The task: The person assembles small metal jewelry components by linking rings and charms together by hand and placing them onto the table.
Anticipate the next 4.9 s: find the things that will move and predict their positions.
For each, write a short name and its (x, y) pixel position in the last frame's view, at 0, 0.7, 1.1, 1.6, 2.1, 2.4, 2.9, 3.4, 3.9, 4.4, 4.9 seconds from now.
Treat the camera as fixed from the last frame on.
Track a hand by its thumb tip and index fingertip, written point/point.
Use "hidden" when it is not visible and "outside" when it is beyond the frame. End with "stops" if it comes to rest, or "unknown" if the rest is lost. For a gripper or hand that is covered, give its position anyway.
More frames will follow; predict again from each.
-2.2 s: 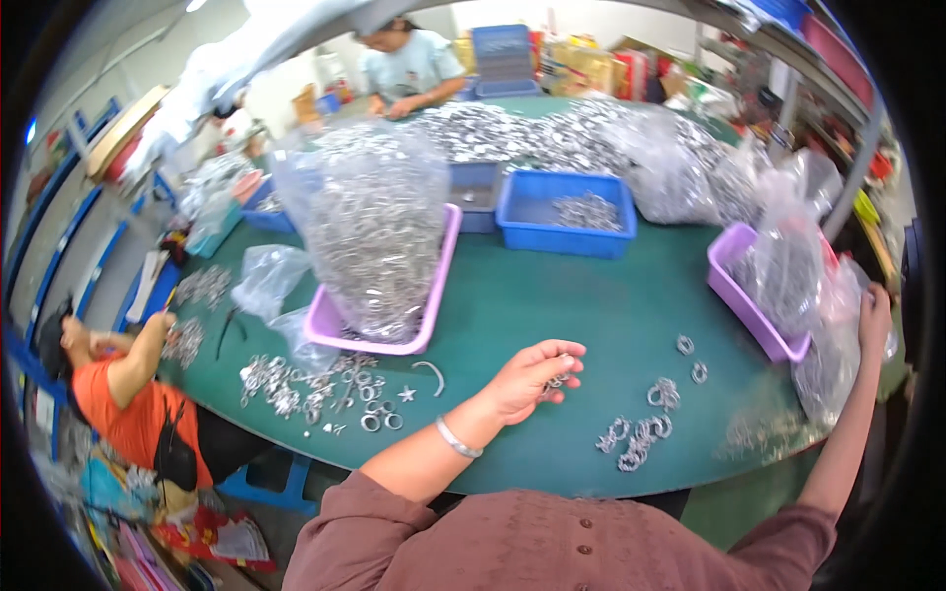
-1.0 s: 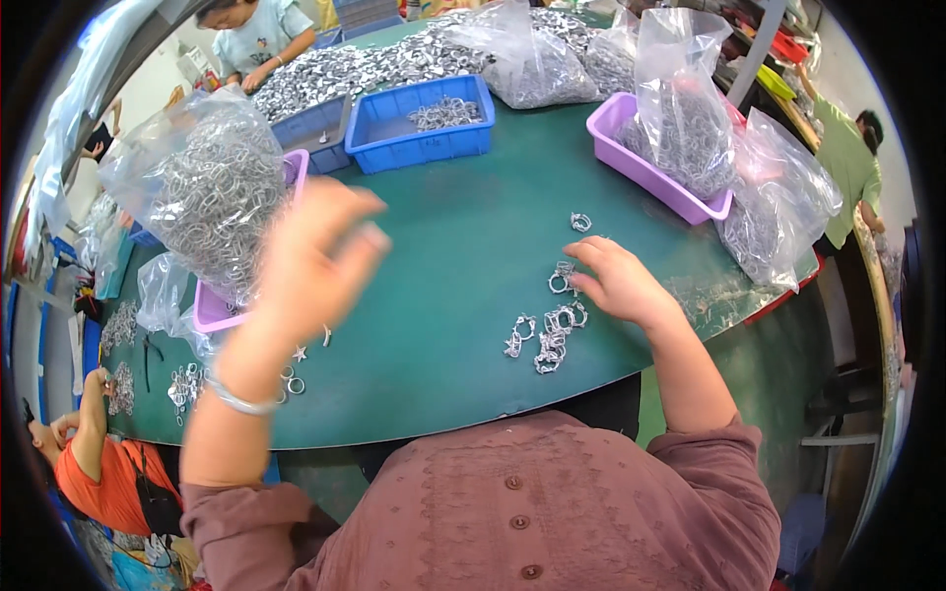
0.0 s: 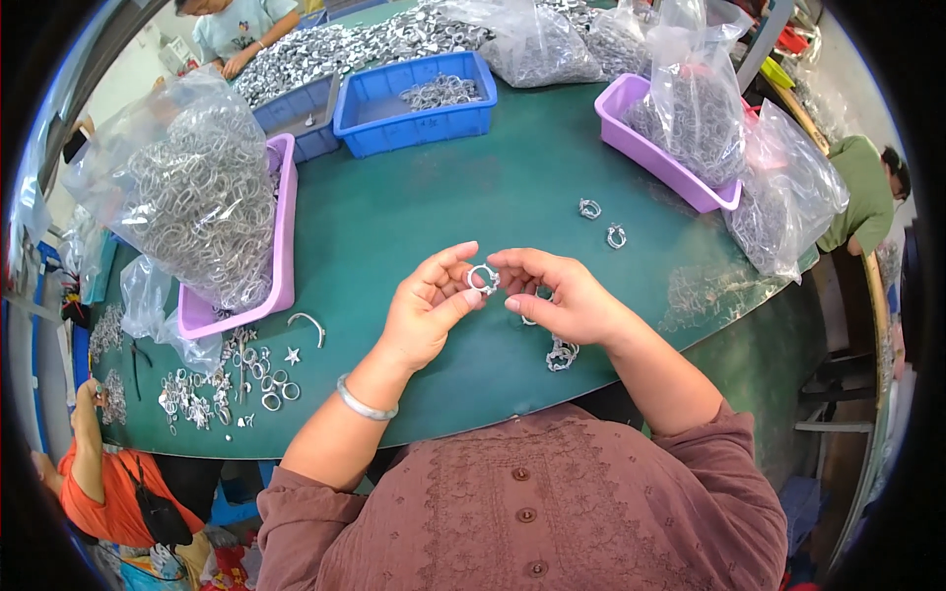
left hand: (478, 294)/(475, 247) (461, 286)/(488, 277) (456, 279)/(486, 276) (471, 293)/(470, 278) (475, 307)/(452, 248) (475, 309)/(451, 248) (475, 310)/(453, 247) (475, 308)/(456, 245) (472, 305)/(464, 251) (465, 292)/(483, 278) (449, 280)/(470, 274)
right hand: (512, 301)/(494, 267) (495, 299)/(482, 278) (498, 295)/(492, 279) (502, 297)/(496, 264) (501, 307)/(491, 274) (503, 308)/(490, 277) (503, 308)/(493, 276) (505, 306)/(494, 280) (508, 297)/(502, 281) (504, 300)/(503, 289) (552, 278)/(540, 264)

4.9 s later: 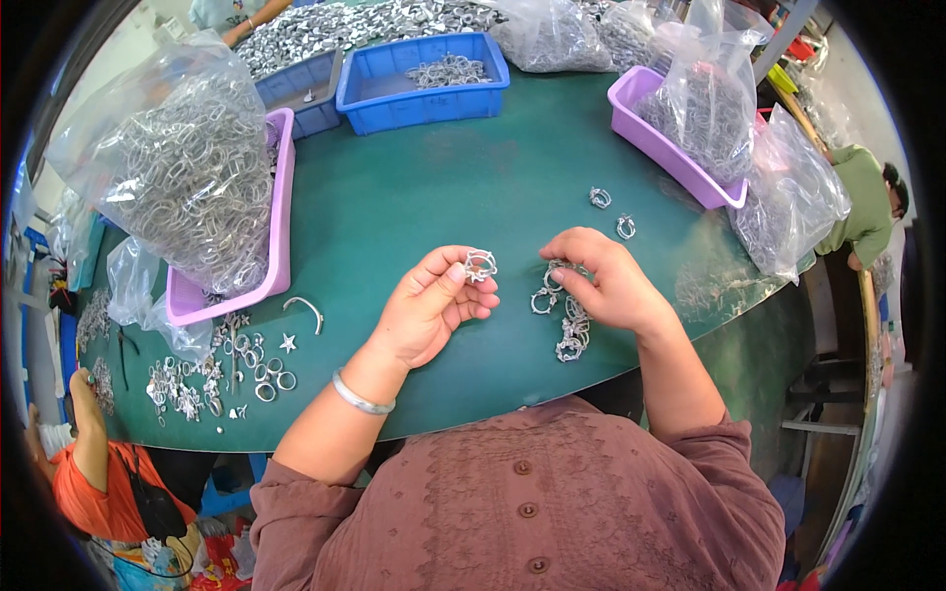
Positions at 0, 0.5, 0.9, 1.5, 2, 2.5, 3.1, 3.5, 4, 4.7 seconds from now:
silver double-band ring: (479, 266) (466, 289) (462, 308) (466, 319) (462, 320) (458, 317) (457, 303) (457, 302) (456, 302) hidden
silver double-band ring: (542, 301) (542, 301) (515, 308) (504, 293) (505, 288) (497, 286) (506, 291) (508, 287) (501, 286) (495, 282)
left hand: (459, 265)/(481, 260) (447, 270)/(469, 269) (470, 282)/(489, 268) (484, 288)/(503, 284) (481, 285)/(499, 282) (473, 274)/(489, 284) (493, 304)/(495, 261) (494, 310)/(487, 245) (495, 305)/(487, 245) (486, 294)/(495, 252)
right hand: (564, 267)/(553, 252) (538, 318)/(559, 284) (530, 320)/(525, 288) (519, 307)/(526, 280) (522, 301)/(519, 272) (525, 297)/(513, 268) (524, 300)/(517, 259) (526, 303)/(517, 252) (522, 304)/(516, 250) (530, 301)/(522, 253)

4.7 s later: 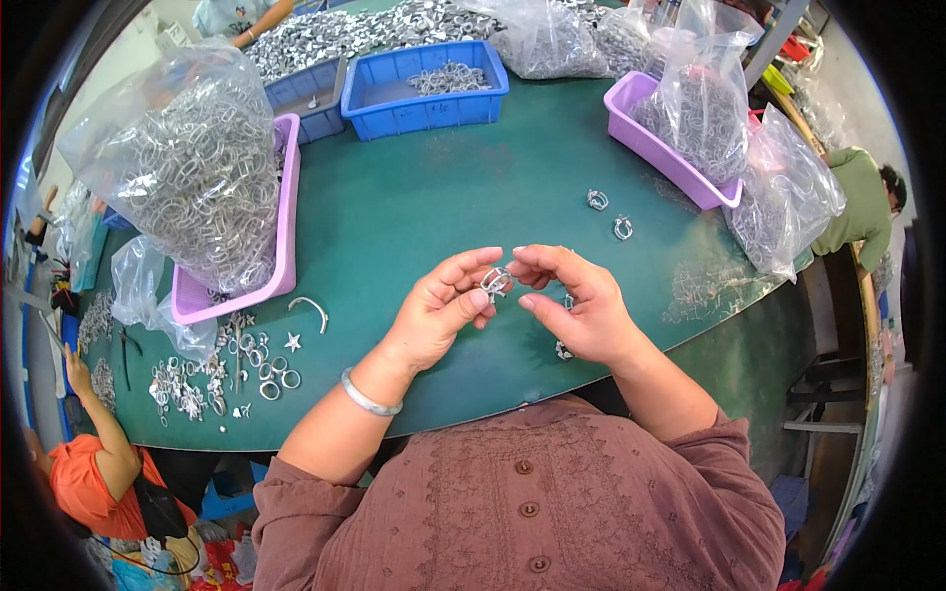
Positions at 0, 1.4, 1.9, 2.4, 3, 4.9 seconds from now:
silver double-band ring: hidden (457, 318) (457, 320) (460, 313) (463, 304) (453, 297)
silver double-band ring: (495, 281) (462, 311) hidden hidden hidden hidden
silver double-band ring: hidden (558, 271) (541, 281) (538, 275) (521, 274) (499, 277)
silver double-band ring: hidden (544, 271) (534, 282) (532, 268) (507, 265) (506, 260)
left hand: (486, 292)/(495, 252) (472, 274)/(489, 279) (479, 276)/(489, 280) (488, 288)/(497, 286) (498, 309)/(500, 259) (487, 288)/(491, 259)
right hand: (529, 299)/(520, 251) (561, 275)/(552, 252) (539, 292)/(543, 262) (542, 289)/(547, 277) (535, 268)/(526, 270) (524, 275)/(502, 273)

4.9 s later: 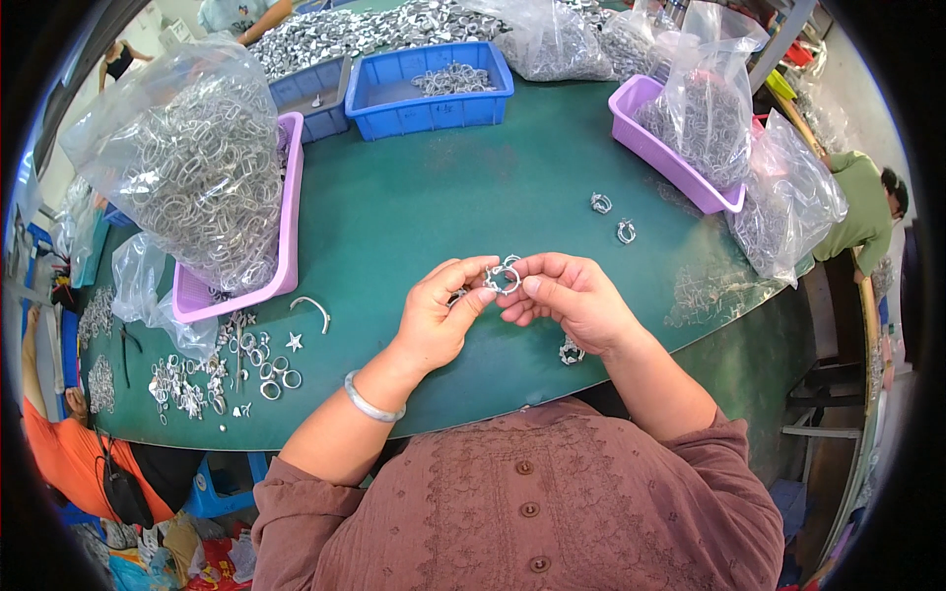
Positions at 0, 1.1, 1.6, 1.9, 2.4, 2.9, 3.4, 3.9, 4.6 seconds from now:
silver double-band ring: (457, 298) (456, 299) (460, 299) (457, 299) (461, 312) (464, 324) (461, 321) (445, 303) (459, 296)
silver double-band ring: hidden hidden hidden hidden hidden hidden (468, 312) (443, 294) hidden
silver double-band ring: (503, 279) (504, 284) (509, 286) (506, 283) (502, 284) (498, 279) (488, 277) (464, 281) (468, 292)
left hand: (491, 291)/(495, 261) (492, 289)/(494, 293) (501, 305)/(501, 275) (496, 301)/(498, 265) (492, 292)/(499, 266) (485, 287)/(499, 269) (471, 273)/(496, 275) (436, 265)/(468, 248) (492, 295)/(497, 273)
right hand: (528, 278)/(506, 275) (521, 297)/(511, 265) (530, 292)/(523, 248) (530, 292)/(524, 245) (527, 293)/(521, 248) (527, 291)/(521, 248) (529, 292)/(518, 250) (536, 283)/(523, 262) (525, 283)/(518, 276)

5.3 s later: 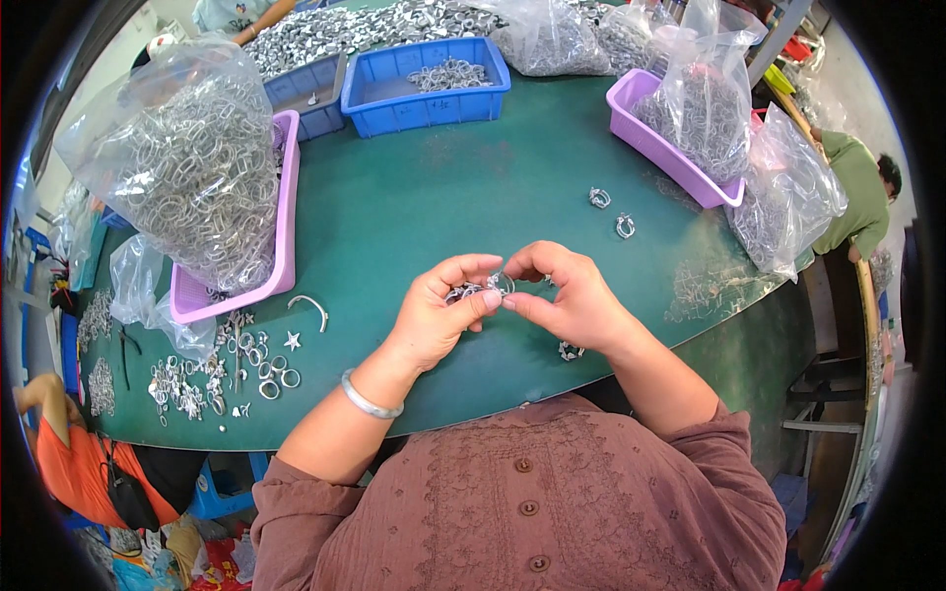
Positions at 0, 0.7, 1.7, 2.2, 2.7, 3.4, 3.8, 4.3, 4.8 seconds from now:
silver double-band ring: (463, 293) (467, 312) (469, 312) (468, 312) (471, 315) (461, 292) stops
left hand: (496, 293)/(498, 264) (475, 284)/(493, 253) (480, 285)/(498, 257) (483, 282)/(496, 261) (484, 279)/(492, 287) (492, 290)/(494, 279) (490, 288)/(494, 281) (498, 298)/(495, 272) (498, 303)/(494, 271)
right hand: (512, 301)/(513, 270) (526, 270)/(514, 254) (523, 275)/(512, 256) (525, 279)/(516, 249) (524, 285)/(518, 254) (524, 287)/(521, 248) (524, 287)/(521, 250) (527, 287)/(522, 243) (528, 289)/(524, 243)

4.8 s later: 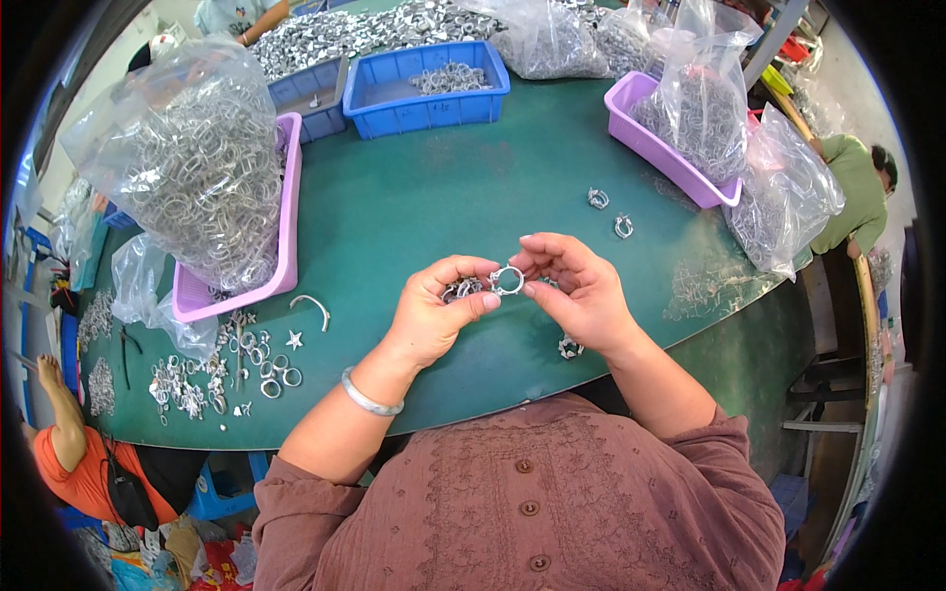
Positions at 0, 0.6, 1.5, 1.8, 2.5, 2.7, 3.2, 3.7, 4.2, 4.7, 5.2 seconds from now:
silver double-band ring: (507, 281) (506, 278) outside hidden hidden hidden hidden hidden hidden hidden hidden
silver ring with ornament: hidden hidden (550, 273) (550, 273) (540, 268) (541, 259) (545, 285) (539, 317) (519, 320) (529, 347) (526, 362)
left hand: (498, 300)/(494, 268) (492, 294)/(493, 266) outside (199, 60)/(190, 61) (528, 289)/(539, 248) (526, 291)/(527, 247) (553, 305)/(552, 265) (542, 339)/(554, 299) (516, 344)/(514, 319) (525, 357)/(525, 331) (525, 373)/(528, 345)
right hand: (527, 287)/(523, 241) (529, 286)/(525, 242) (573, 277)/(570, 256) (594, 273)/(592, 255) (546, 278)/(555, 265) (550, 267)/(550, 263) (566, 274)/(545, 289) (556, 307)/(535, 307) (538, 325)/(526, 311) (548, 366)/(542, 350) (546, 383)/(540, 369)

